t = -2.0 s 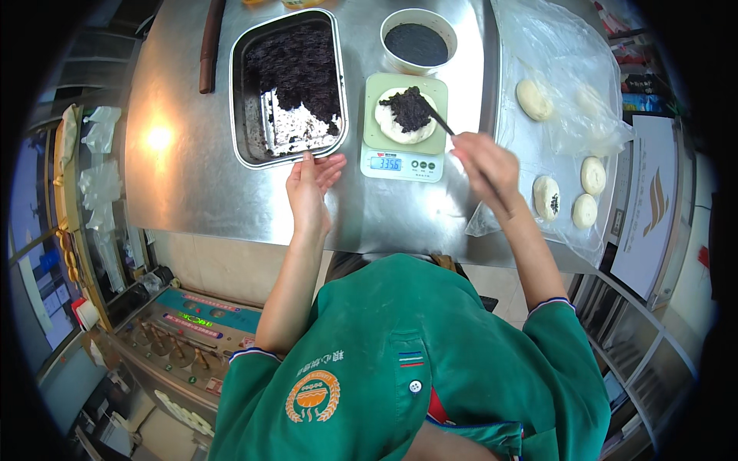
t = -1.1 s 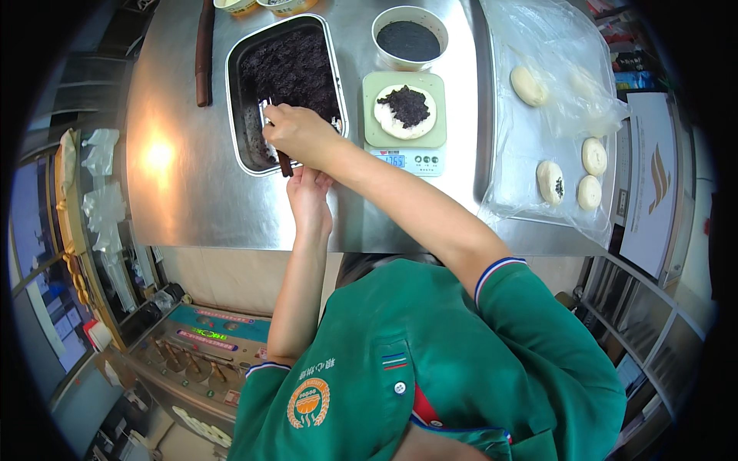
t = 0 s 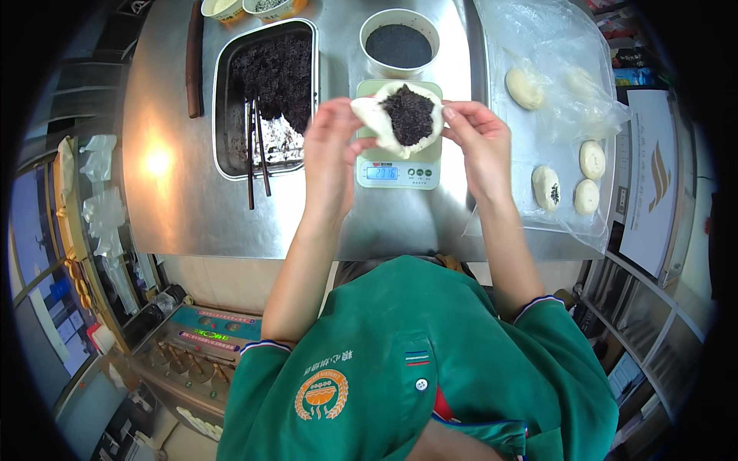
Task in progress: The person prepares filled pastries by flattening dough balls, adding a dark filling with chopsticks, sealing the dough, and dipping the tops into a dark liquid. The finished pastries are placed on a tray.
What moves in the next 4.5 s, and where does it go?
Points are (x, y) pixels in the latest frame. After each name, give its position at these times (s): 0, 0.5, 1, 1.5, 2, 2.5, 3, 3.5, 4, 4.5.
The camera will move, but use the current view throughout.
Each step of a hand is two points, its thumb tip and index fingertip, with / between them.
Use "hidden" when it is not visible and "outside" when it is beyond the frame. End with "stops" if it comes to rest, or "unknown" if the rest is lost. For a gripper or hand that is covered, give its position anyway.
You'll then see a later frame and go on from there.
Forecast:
dough pastry with dark filling: (404, 119) (378, 147) (396, 157) (400, 162) (400, 165) (409, 153) (411, 152) (414, 158) (418, 149) (408, 157)
left hand: (354, 111)/(362, 104) (340, 120)/(381, 104) (363, 116)/(396, 112) (372, 132)/(404, 135) (383, 134)/(406, 135) (349, 123)/(395, 118) (382, 132)/(406, 122) (378, 118)/(419, 125) (386, 105)/(417, 116) (370, 100)/(413, 118)
right hand: (436, 111)/(433, 106) (415, 135)/(417, 128) (418, 140)/(419, 135) (412, 154)/(411, 145) (413, 163)/(411, 155) (426, 150)/(426, 131) (419, 158)/(417, 148) (421, 179)/(416, 167) (426, 162)/(427, 153) (417, 174)/(414, 164)

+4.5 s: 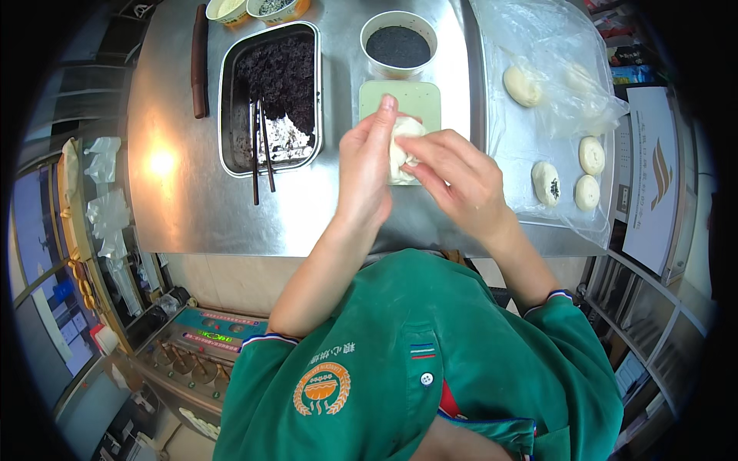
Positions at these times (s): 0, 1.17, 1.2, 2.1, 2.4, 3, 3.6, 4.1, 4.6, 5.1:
dough pastry with dark filling: (406, 151) (411, 157) (408, 155) (407, 116) (394, 43) (390, 31) (370, 43) (555, 147) (514, 147) (514, 147)
left hand: (369, 96)/(411, 114) (390, 120)/(422, 125) (381, 119)/(420, 123) (370, 86)/(408, 87) (401, 22)/(403, 24) (392, 13)/(396, 11) (327, 19)/(371, 26) (493, 132)/(476, 91) (433, 189)/(436, 177) (273, 179)/(279, 151)
right hand: (415, 165)/(411, 155) (423, 176)/(424, 155) (420, 179)/(421, 156) (399, 119)/(412, 78) (483, 112)/(477, 98) (470, 73)/(478, 52) (393, 61)/(413, 23) (530, 137)/(562, 126) (513, 184)/(531, 162) (363, 179)/(351, 133)

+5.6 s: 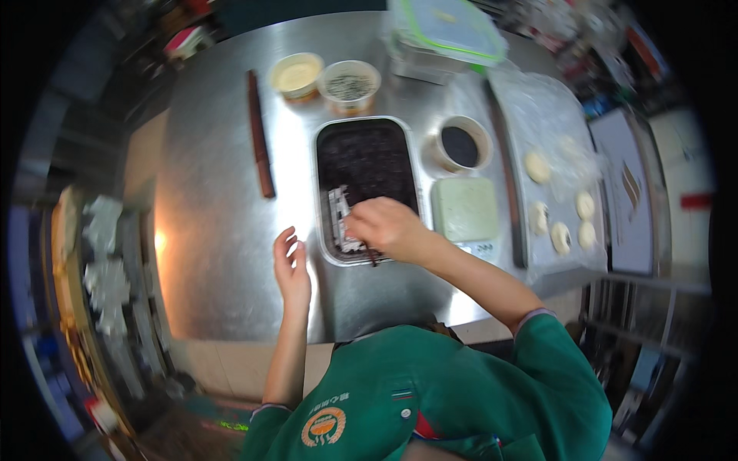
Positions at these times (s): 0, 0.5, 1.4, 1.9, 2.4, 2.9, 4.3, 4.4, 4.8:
pair of dark chopsticks: (359, 228) (358, 226) (346, 189) hidden hidden hidden hidden hidden hidden
rectangular metal container of dark filling: (369, 190) (365, 179) (369, 194) (369, 194) (369, 194) (365, 195) (221, 244) (202, 242) (189, 148)
clear plastic lid with green rim: (452, 28) (452, 28) (453, 25) (384, 181) (368, 178) (363, 189) (206, 241) (187, 240) (175, 145)
left hand: (299, 243)/(293, 229) (361, 263)/(326, 204) (360, 210)/(339, 178) (342, 190)/(334, 172) (324, 187)/(296, 157) (317, 192)/(299, 173) (194, 278)/(199, 271) (191, 287)/(194, 280) (192, 181)/(194, 181)
right hand: (355, 237)/(356, 228) (359, 233)/(356, 224) (468, 65)/(460, 43) (455, 226)/(468, 201) (433, 183)/(447, 158) (425, 202)/(430, 178) (284, 193)/(278, 171) (251, 183)/(246, 166) (277, 221)/(271, 209)

